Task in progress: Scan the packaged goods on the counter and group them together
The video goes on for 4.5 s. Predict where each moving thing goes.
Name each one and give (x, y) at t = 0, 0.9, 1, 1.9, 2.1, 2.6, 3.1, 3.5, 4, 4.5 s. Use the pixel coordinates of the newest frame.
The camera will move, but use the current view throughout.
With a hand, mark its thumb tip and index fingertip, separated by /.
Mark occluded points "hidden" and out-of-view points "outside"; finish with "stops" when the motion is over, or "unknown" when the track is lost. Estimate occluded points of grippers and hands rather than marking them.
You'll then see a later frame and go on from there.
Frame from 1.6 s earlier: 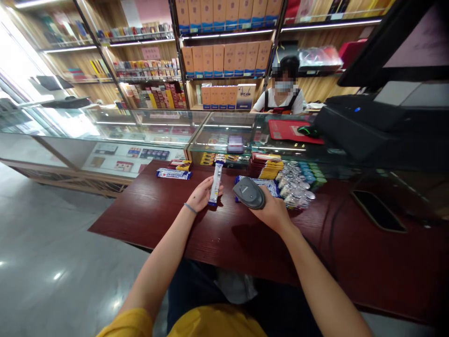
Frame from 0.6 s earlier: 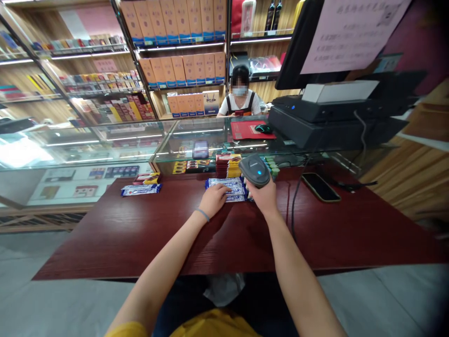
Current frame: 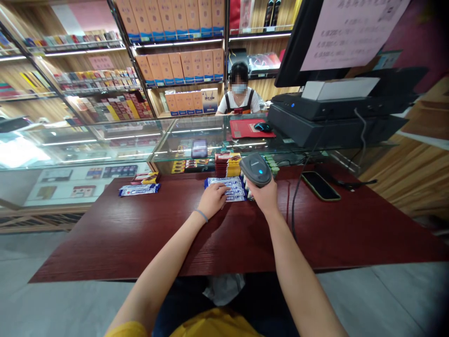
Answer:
gray handheld barcode scanner: (255, 169) (212, 188) (205, 188) (202, 191) (201, 191) (196, 197) (212, 184) (243, 175) (261, 171) (256, 171)
blue and white candy bar: (139, 191) (139, 191) (139, 191) (134, 186) (151, 184) (170, 192) (174, 190) (213, 182) (230, 181) (229, 181)
left hand: (226, 194)/(231, 190) (143, 199)/(146, 187) (140, 197)/(143, 185) (138, 186)/(141, 183) (151, 180)/(152, 180) (170, 191)/(173, 186) (174, 190)/(174, 181) (206, 189)/(209, 182) (224, 185)/(230, 181) (222, 185)/(227, 180)
right hand: (246, 178)/(254, 171) (209, 199)/(214, 186) (204, 199)/(208, 186) unknown

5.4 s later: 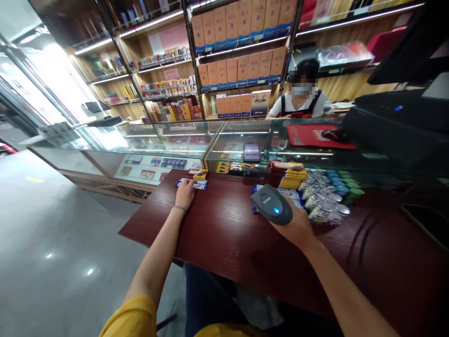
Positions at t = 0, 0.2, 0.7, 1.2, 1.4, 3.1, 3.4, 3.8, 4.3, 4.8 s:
gray handheld barcode scanner: (280, 205) (267, 209) (270, 208) (279, 203) (283, 201) (329, 188) (324, 189) (318, 190) (310, 191) (297, 197)
blue and white candy bar: (196, 186) (195, 185) (198, 189) (228, 178) (235, 182) (283, 195) (285, 197) (285, 196) hidden hidden
left hand: (193, 188)/(198, 182) (188, 189)/(191, 184) (194, 190)/(195, 190) (225, 179)/(229, 182) (232, 183)/(238, 186) (271, 199)/(276, 199) (278, 203)/(282, 202) (278, 203)/(282, 201) (215, 187)/(219, 181) (200, 188)/(201, 181)

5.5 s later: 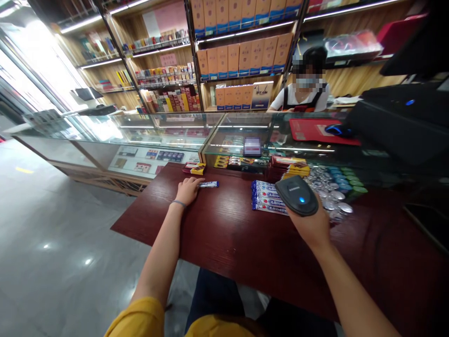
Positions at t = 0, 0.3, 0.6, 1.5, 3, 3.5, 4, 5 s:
gray handheld barcode scanner: (297, 195) (297, 195) (298, 195) (268, 207) (347, 184) (338, 185) (330, 187) (271, 203)
blue and white candy bar: (203, 184) (206, 184) (216, 180) (225, 187) (285, 192) (286, 193) (281, 192) hidden
left hand: (198, 187)/(204, 181) (199, 186)/(203, 183) (211, 181)/(214, 180) (223, 188)/(226, 186) (274, 198)/(283, 197) (277, 199)/(282, 196) (259, 190)/(266, 184) (201, 178)/(202, 167)
right hand: (286, 202)/(297, 195) (286, 203)/(298, 194) (287, 203)/(299, 194) (269, 219)/(269, 199) (328, 191)/(346, 184) unknown

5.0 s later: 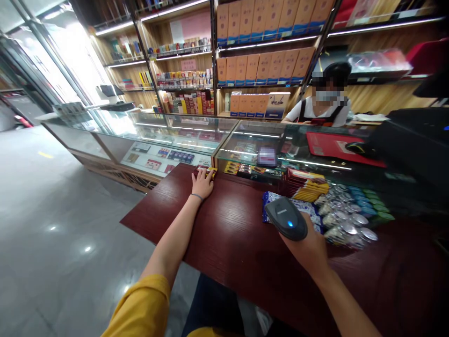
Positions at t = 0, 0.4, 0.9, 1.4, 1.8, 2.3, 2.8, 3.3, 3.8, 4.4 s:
gray handheld barcode scanner: (286, 218) (282, 214) (304, 214) (287, 213) (289, 212) (315, 206) (382, 211) (395, 215) (363, 210) (276, 208)
yellow and red snack packet: (206, 171) (210, 173) (236, 172) (249, 182) (248, 182) (258, 180) (308, 173) stops
left hand: (211, 182)/(214, 171) (210, 180)/(215, 175) (234, 175)/(229, 173) (245, 186)/(244, 182) (246, 186)/(244, 181) (257, 182)/(255, 181) (302, 177)/(308, 172) (311, 184)/(322, 180) (286, 189)/(294, 173) (211, 181)/(213, 170)
right hand: (281, 225)/(288, 215) (279, 225)/(285, 213) (296, 222)/(310, 210) (286, 226)/(292, 209) (287, 227)/(292, 211) (307, 218)/(317, 206) (358, 212)/(369, 210) (368, 213)/(376, 214) (336, 213)/(347, 208) (273, 218)/(281, 207)

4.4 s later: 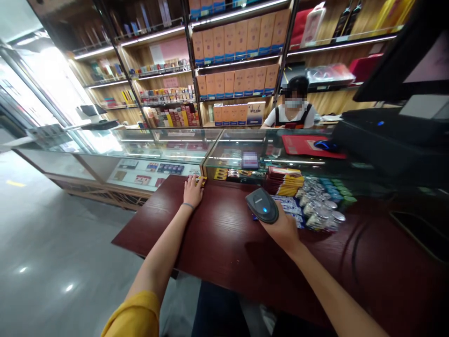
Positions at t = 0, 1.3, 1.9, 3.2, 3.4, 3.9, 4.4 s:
gray handheld barcode scanner: (262, 205) hidden (261, 212) (336, 195) (349, 192) (351, 192) (312, 193)
yellow and red snack packet: (197, 179) (219, 182) (227, 188) (274, 162) (284, 169) (289, 170) (285, 170)
left hand: (202, 189)/(202, 178) (210, 183)/(215, 182) (220, 191)/(223, 189) (268, 173)/(277, 162) (281, 177)/(294, 170) (300, 182)/(304, 176) (253, 181)/(256, 172)

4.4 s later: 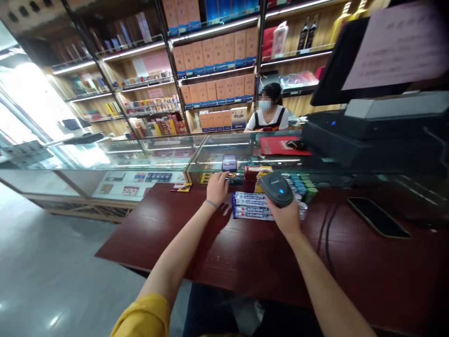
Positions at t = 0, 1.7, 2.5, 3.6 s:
gray handheld barcode scanner: (276, 188) hidden (243, 212) (269, 188)
yellow and red snack packet: (181, 187) (215, 196) (210, 191) (214, 178)
left hand: (229, 182)/(231, 174) (200, 197)/(210, 192) (204, 189)/(205, 187) (213, 180)/(210, 179)

